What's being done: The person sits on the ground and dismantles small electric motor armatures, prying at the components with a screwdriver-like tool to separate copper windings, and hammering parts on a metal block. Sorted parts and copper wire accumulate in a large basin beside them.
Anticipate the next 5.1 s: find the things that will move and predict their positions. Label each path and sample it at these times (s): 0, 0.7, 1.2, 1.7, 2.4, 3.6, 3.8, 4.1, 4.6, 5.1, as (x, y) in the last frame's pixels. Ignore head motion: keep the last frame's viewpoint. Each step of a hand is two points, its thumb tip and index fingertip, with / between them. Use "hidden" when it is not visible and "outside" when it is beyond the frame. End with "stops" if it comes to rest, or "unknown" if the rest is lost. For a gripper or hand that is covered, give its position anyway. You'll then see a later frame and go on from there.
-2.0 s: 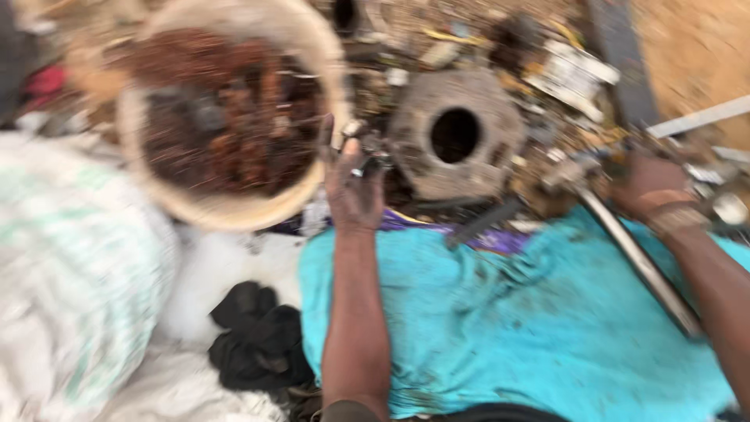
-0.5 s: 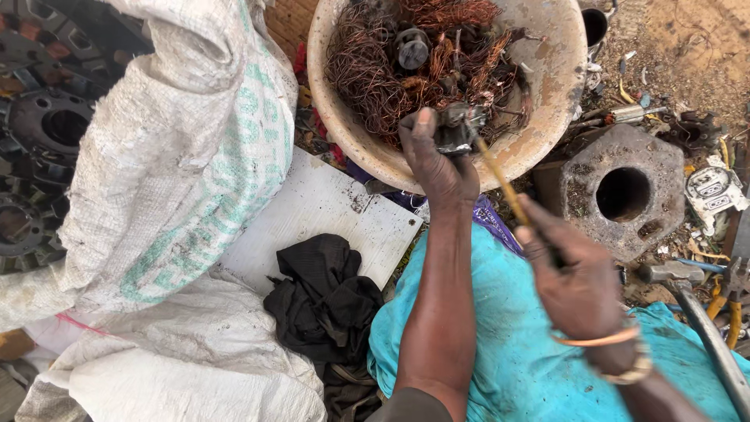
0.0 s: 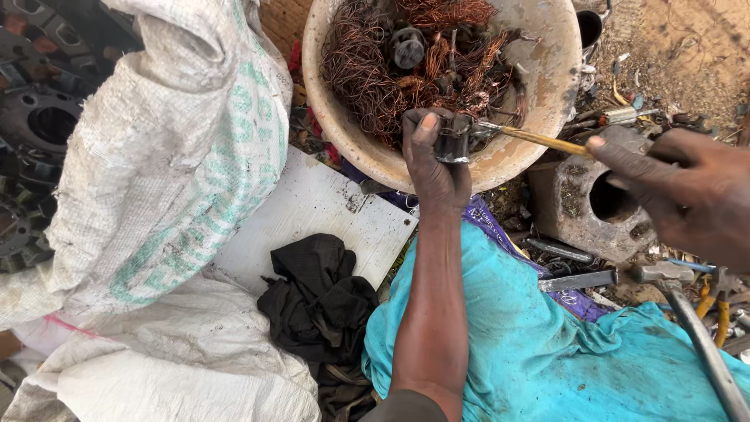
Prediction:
small dark metal motor armature: (454, 136) (463, 136) (477, 153) (466, 143) (471, 139) (475, 147) (472, 144) (472, 143) (475, 145) (483, 153)
yellow-shafted screwdriver with green handle: (580, 150) (580, 176) (613, 121) (601, 149) (574, 149) (580, 153) (565, 158) (551, 168) (558, 165) (597, 130)
left hand: (431, 122)/(427, 125) (448, 116)/(440, 115) (466, 125)/(467, 119) (432, 112)/(451, 121) (434, 113)/(472, 109) (439, 106)/(468, 113) (434, 112)/(471, 114) (434, 115)/(466, 114) (446, 113)/(471, 105) (461, 118)/(482, 122)
right hand: (630, 192)/(586, 155) (600, 210)/(589, 182) (636, 130)/(638, 111) (627, 189)/(626, 165) (634, 198)/(586, 160) (634, 193)/(593, 157) (615, 197)/(580, 159) (576, 209)/(561, 171) (592, 208)/(577, 186) (633, 168)/(600, 135)

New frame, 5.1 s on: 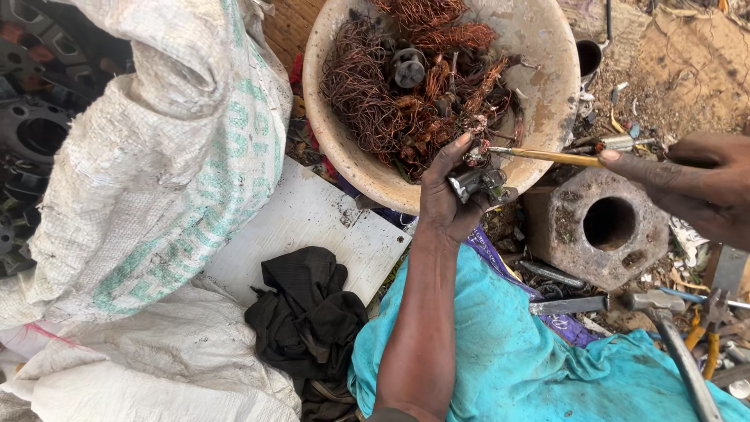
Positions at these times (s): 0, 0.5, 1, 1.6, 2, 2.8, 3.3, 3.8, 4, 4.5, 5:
small dark metal motor armature: (478, 177) (461, 159) (450, 152) (436, 155) (439, 157) (452, 153) (458, 150) (450, 147) (443, 150) (448, 151) (451, 152)
yellow-shafted screwdriver with green handle: (592, 161) (607, 131) (583, 173) (521, 221) (501, 226) (607, 184) (580, 202) (584, 204) (582, 217) (575, 215) (571, 212)
left hand: (458, 142)/(478, 145) (424, 131)/(445, 124) (420, 138)/(425, 136) (401, 148)/(410, 147) (412, 146)/(410, 147) (421, 137)/(440, 147) (428, 136)/(450, 147) (426, 126)/(423, 102) (414, 131)/(415, 108) (425, 131)/(424, 114) (426, 133)/(429, 118)
right hand: (626, 200)/(595, 165) (657, 162)/(641, 150) (624, 196)/(609, 167) (543, 268)/(545, 232) (512, 271)/(518, 235) (638, 239)/(637, 204) (613, 254)/(609, 216) (612, 249)/(610, 214) (609, 264)/(609, 226) (607, 263)/(602, 224) (606, 261)/(596, 224)

